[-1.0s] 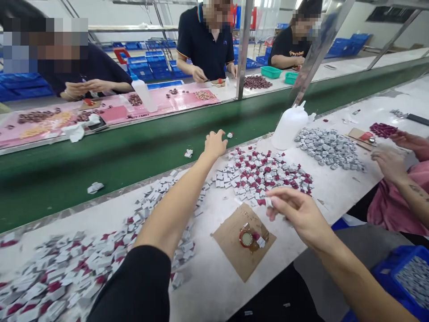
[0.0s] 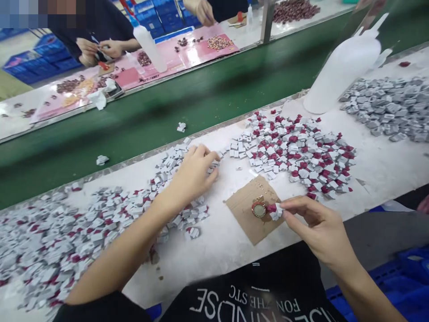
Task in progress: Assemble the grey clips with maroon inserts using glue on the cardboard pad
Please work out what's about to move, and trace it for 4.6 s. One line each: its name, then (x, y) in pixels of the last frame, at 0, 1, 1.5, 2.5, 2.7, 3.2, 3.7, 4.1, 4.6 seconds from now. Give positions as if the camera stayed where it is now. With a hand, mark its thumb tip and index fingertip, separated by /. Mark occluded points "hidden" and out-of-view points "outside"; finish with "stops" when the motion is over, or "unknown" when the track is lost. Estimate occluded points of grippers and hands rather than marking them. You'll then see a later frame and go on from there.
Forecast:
grey clip with maroon insert: (275, 210) (286, 228) (282, 229) hidden hidden (183, 118) (163, 131) (146, 138) (134, 165)
grey clip with maroon insert: hidden hidden hidden hidden hidden hidden (326, 132) (297, 178) (284, 196)
small grey clip: hidden (238, 195) (235, 197) (262, 179) (258, 178) hidden hidden hidden hidden
left hand: (217, 166)/(221, 163) (236, 196)/(242, 194) (236, 200)/(241, 196) (274, 189)/(264, 178) (269, 189)/(264, 180) (188, 124)/(184, 123) (166, 138)/(163, 137) (160, 143)/(155, 136) (207, 169)/(208, 165)
right hand: (281, 210)/(279, 210) (277, 216)/(275, 218) (276, 214)/(276, 217) (275, 183)/(279, 184) (265, 183)/(267, 183) (303, 134)/(303, 129) (314, 143)/(320, 130) (305, 180)/(301, 174) (282, 201)/(284, 194)

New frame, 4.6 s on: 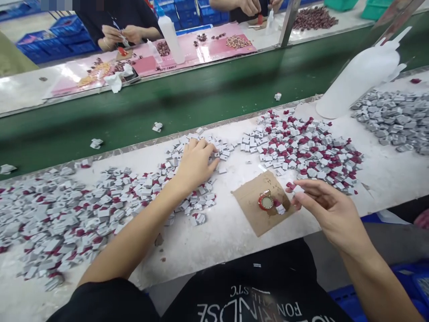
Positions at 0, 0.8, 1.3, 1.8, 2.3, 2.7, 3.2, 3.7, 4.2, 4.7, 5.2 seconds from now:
grey clip with maroon insert: (294, 188) (281, 204) (284, 203) (295, 182) (295, 176) (295, 174) (293, 177) (164, 107) (189, 103) (207, 116) (207, 116)
grey clip with maroon insert: (278, 96) (278, 96) (278, 96) (278, 96) (278, 96) (278, 96) (278, 96) (201, 112) (236, 114) (312, 184) (297, 202)
small grey clip: hidden (253, 186) (256, 182) (264, 172) (268, 170) (270, 171) (269, 175) hidden hidden hidden hidden
left hand: (216, 159)/(217, 156) (261, 192)/(257, 187) (262, 186)/(258, 183) (268, 174)/(262, 170) (273, 178)/(264, 176) (281, 176)/(275, 173) (282, 182)/(274, 176) (191, 131)/(185, 130) (203, 117)/(197, 113) (200, 135)/(196, 131) (244, 166)/(238, 160)
right hand: (293, 191)/(293, 186) (283, 204)/(281, 203) (285, 202)/(282, 202) (295, 181)/(293, 179) (293, 175)/(290, 174) (287, 174)/(284, 169) (278, 178)/(275, 173) (208, 122)/(206, 117) (231, 121)/(227, 118) (308, 188)/(309, 181) (293, 207)/(294, 199)

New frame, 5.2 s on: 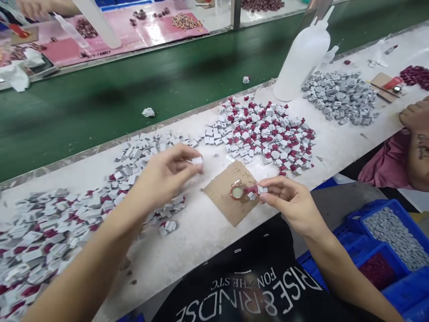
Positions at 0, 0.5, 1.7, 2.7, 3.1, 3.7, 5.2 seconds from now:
grey clip with maroon insert: (258, 190) (246, 194) (252, 167) (181, 146) (131, 109) (156, 102) outside
grey clip with maroon insert: (246, 80) (246, 80) (246, 80) (246, 80) (182, 103) (233, 129) (248, 196)
small grey clip: (197, 161) hidden (233, 165) (186, 148) hidden hidden hidden
left hand: (204, 163)/(199, 158) (211, 188)/(218, 189) (243, 171)/(237, 164) (196, 153)/(193, 147) (144, 116)/(137, 110) (169, 108)/(158, 102) (215, 187)/(219, 183)
right hand: (258, 195)/(259, 186) (253, 196)/(250, 195) (257, 164)/(255, 157) (193, 151)/(189, 146) (176, 108)/(173, 102) (218, 134)/(224, 130) (251, 198)/(251, 194)

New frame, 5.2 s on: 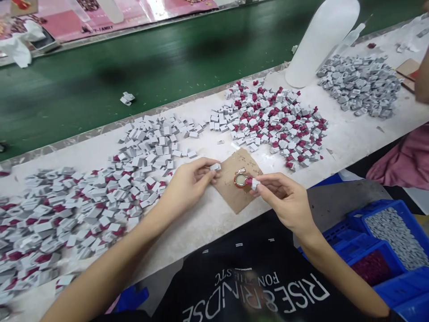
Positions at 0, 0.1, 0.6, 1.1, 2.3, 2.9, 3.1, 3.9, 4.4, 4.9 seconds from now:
grey clip with maroon insert: (252, 182) (252, 181) (245, 182) (252, 176) (237, 123) (154, 61) (140, 65) (123, 79) stops
grey clip with maroon insert: (295, 49) (295, 49) (295, 49) (295, 49) (295, 49) (236, 63) (233, 69) (254, 155) (258, 175) (253, 181)
small grey clip: (216, 167) (216, 169) (218, 172) (222, 168) (237, 144) hidden hidden hidden hidden hidden
left hand: (218, 173)/(222, 169) (215, 173)/(220, 168) (214, 176)/(220, 172) (222, 171)/(223, 168) (244, 149)/(244, 144) (181, 94)/(178, 93) (166, 93)/(159, 87) (173, 122)/(184, 123) (183, 118)/(186, 116) (191, 120)/(195, 119)
right hand: (255, 185)/(255, 181) (255, 185)/(256, 182) (253, 186)/(250, 185) (262, 174)/(263, 175) (247, 145)/(244, 142) (226, 72)/(225, 64) (230, 71)/(229, 66) (257, 156)/(258, 156) (262, 176)/(260, 174) (253, 183)/(251, 183)

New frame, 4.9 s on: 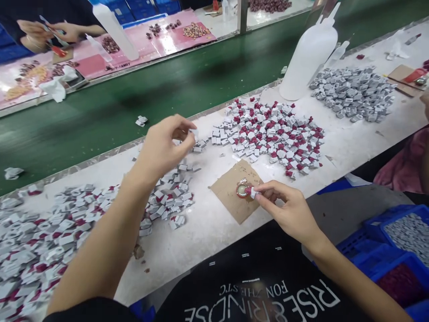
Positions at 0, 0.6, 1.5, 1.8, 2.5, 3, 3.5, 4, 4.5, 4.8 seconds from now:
grey clip with maroon insert: (252, 191) (246, 191) (253, 162) (248, 162) (163, 103) (151, 109) (10, 154) stops
grey clip with maroon insert: (284, 70) (284, 70) (284, 70) (284, 70) (284, 70) (235, 82) (198, 92) (237, 167) (247, 189) (243, 191)
small grey clip: (192, 132) (224, 186) (246, 162) (241, 165) hidden hidden hidden hidden hidden hidden
small grey clip: hidden hidden hidden hidden hidden hidden hidden hidden (216, 166) (222, 173)
left hand: (196, 138)/(199, 137) (225, 189)/(229, 186) (256, 169)/(249, 162) (255, 174)/(246, 169) (175, 115)/(169, 112) (159, 115)/(152, 114) (186, 150)/(191, 147) (189, 152)/(194, 150) (223, 171)/(216, 166) (232, 179)/(228, 174)
right hand: (253, 193)/(252, 193) (253, 191)/(251, 191) (261, 164)/(262, 163) (252, 169)/(253, 169) (266, 135)/(265, 135) (229, 90)/(232, 91) (210, 102)/(205, 98) (255, 175)/(254, 175) (257, 192)/(255, 192) (253, 194)/(250, 194)

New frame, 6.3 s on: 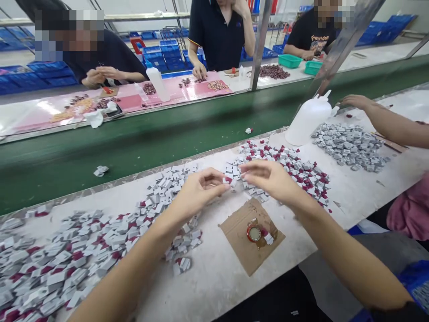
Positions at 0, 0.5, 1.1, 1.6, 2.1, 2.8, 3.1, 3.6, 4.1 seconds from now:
grey clip with maroon insert: (228, 180) (201, 145) (184, 151) stops
grey clip with maroon insert: (249, 131) (237, 128) (253, 169) (272, 214) (274, 242) (275, 241) (269, 241) (274, 239) (278, 209)
small grey clip: hidden hidden hidden hidden hidden (239, 210) (229, 209) (232, 204) (259, 200)
left hand: (231, 187)/(226, 183) (200, 147)/(199, 146) (257, 172)/(252, 171) (272, 213)/(269, 207) (209, 203)/(214, 202) (244, 210)/(239, 205) (229, 211)/(228, 209) (233, 209)/(235, 205) (269, 208)/(265, 201)
right hand: (244, 173)/(238, 167) (232, 131)/(234, 129) (253, 178)/(251, 172) (275, 218)/(274, 214) (279, 238)/(275, 236) (274, 237)/(271, 236) (272, 237)/(268, 237) (273, 232)/(272, 230) (276, 203)/(274, 197)

